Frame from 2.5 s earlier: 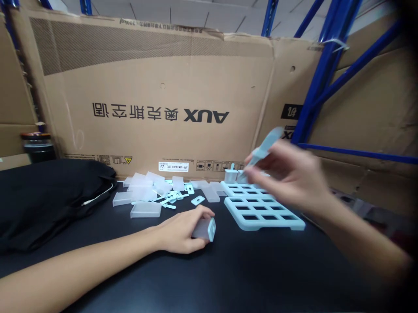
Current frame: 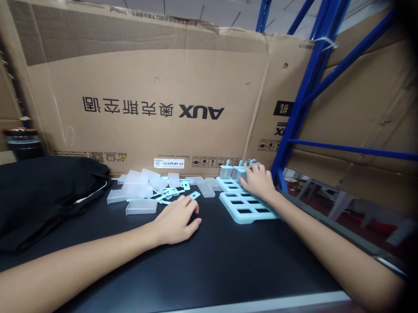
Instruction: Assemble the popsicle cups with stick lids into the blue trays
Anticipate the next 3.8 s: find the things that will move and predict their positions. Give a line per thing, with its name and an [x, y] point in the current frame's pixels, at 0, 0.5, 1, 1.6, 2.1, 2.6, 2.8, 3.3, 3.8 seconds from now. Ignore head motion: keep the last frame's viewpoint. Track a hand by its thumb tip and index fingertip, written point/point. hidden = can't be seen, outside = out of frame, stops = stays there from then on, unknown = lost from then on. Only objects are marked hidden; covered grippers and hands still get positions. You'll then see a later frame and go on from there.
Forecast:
translucent popsicle cup: [206, 189] [206, 189] [207, 190] [211, 191] [209, 203] [203, 205] [204, 204] [194, 193] [174, 216]
light blue slotted lid: [194, 196] [194, 196] [194, 196] [203, 212] [201, 216] [202, 218] [202, 217] [179, 181] [174, 209]
left hand: [200, 220]/[197, 216] [197, 217]/[193, 210] [198, 216]/[194, 203] [200, 216]/[197, 216] [199, 220]/[193, 203] [198, 220]/[195, 206] [198, 220]/[196, 207] [187, 184]/[177, 171] [173, 223]/[177, 213]
right hand: [240, 177]/[246, 171] [241, 172]/[249, 159] [208, 197]/[212, 194] [213, 182]/[210, 180] [209, 201]/[199, 189] [204, 211]/[196, 195] [204, 212]/[197, 196] [198, 214]/[194, 201] [180, 209]/[174, 201]

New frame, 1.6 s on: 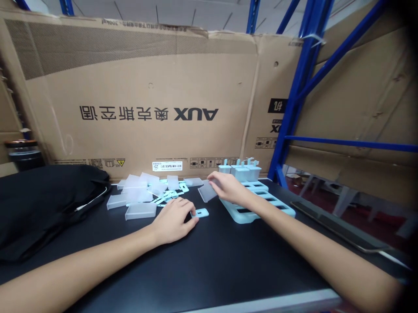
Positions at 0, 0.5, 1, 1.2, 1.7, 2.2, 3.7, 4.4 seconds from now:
translucent popsicle cup: [207, 191] [204, 203] [199, 206] [200, 205] [188, 194] [170, 218] [210, 176] [225, 176]
light blue slotted lid: [201, 213] [200, 217] [200, 219] [201, 218] [175, 183] [171, 212] [211, 168] hidden
light blue popsicle stick: hidden hidden hidden hidden hidden [172, 196] [215, 160] hidden
left hand: [199, 217]/[196, 217] [197, 221]/[191, 205] [197, 221]/[193, 208] [196, 221]/[194, 208] [183, 186]/[173, 174] [171, 225]/[174, 215] [195, 214]/[191, 200] [190, 217]/[192, 218]
right hand: [210, 182]/[207, 181] [205, 201]/[196, 190] [201, 211]/[194, 196] [202, 213]/[194, 198] [195, 215]/[192, 203] [179, 211]/[173, 203] [204, 175]/[211, 157] [222, 173]/[225, 167]

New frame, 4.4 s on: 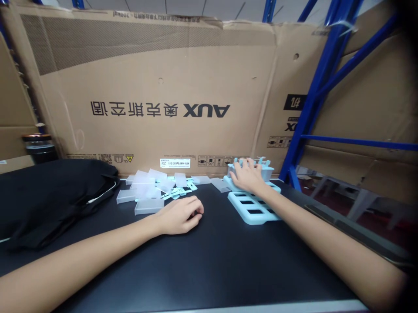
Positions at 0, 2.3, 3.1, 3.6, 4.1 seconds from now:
left hand: [199, 217]/[201, 217] [197, 217]/[195, 216] [168, 192]/[164, 186] [165, 197]/[162, 192] [174, 190]/[170, 186]

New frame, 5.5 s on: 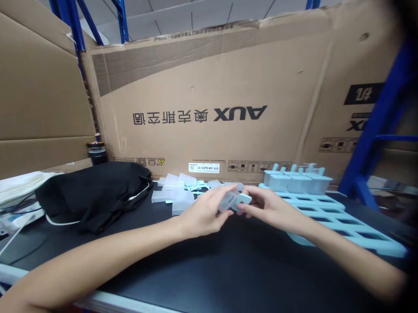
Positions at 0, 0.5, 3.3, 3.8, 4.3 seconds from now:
translucent popsicle cup: [229, 199] [217, 215] [226, 219] [230, 222] [246, 266]
light blue slotted lid: [242, 201] [235, 203] [230, 219] [232, 209] [257, 274]
left hand: [233, 216]/[241, 189] [238, 238]/[225, 203] [232, 226]/[232, 221] [235, 225]/[231, 209] [249, 273]/[260, 278]
right hand: [238, 208]/[241, 208] [236, 208]/[232, 213] unknown

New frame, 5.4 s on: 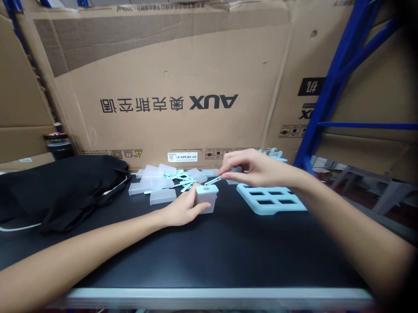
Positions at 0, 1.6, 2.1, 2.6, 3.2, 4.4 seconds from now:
translucent popsicle cup: [206, 201] [288, 168] [287, 169] [286, 169] stops
light blue slotted lid: [207, 189] [290, 161] [288, 162] [286, 163] hidden [286, 163]
light blue popsicle stick: [214, 180] [293, 154] [291, 156] [290, 158] [289, 162] [290, 157]
left hand: [209, 204]/[209, 192] [208, 210]/[210, 204] [207, 214]/[210, 209] [207, 215]/[211, 211] [204, 211]/[204, 208] [203, 209]/[200, 207]
right hand: [225, 177]/[221, 178] [283, 164]/[288, 161] unknown

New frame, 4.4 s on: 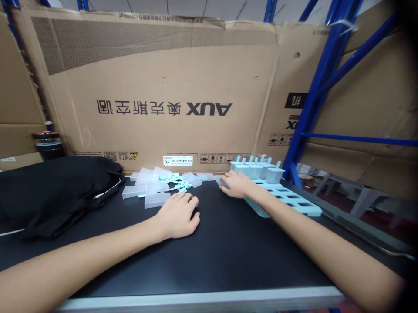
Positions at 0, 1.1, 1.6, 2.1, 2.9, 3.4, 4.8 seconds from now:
translucent popsicle cup: [223, 183] [210, 188] [206, 193] [200, 201] [199, 184] [199, 210] [203, 194]
light blue slotted lid: hidden [200, 200] [203, 212] [203, 213] [184, 184] [199, 196] [207, 179]
light blue popsicle stick: hidden hidden hidden hidden hidden [176, 177] [207, 170]
left hand: [198, 213]/[195, 211] [199, 214]/[199, 204] [202, 216]/[199, 207] [204, 218]/[194, 203] [192, 188]/[180, 179] [203, 202]/[198, 196] [199, 209]/[201, 189]
right hand: [220, 186]/[221, 182] [212, 194]/[218, 189] [212, 201]/[208, 196] [207, 211]/[196, 205] [206, 187]/[202, 184] [179, 184]/[176, 182] [203, 189]/[209, 176]

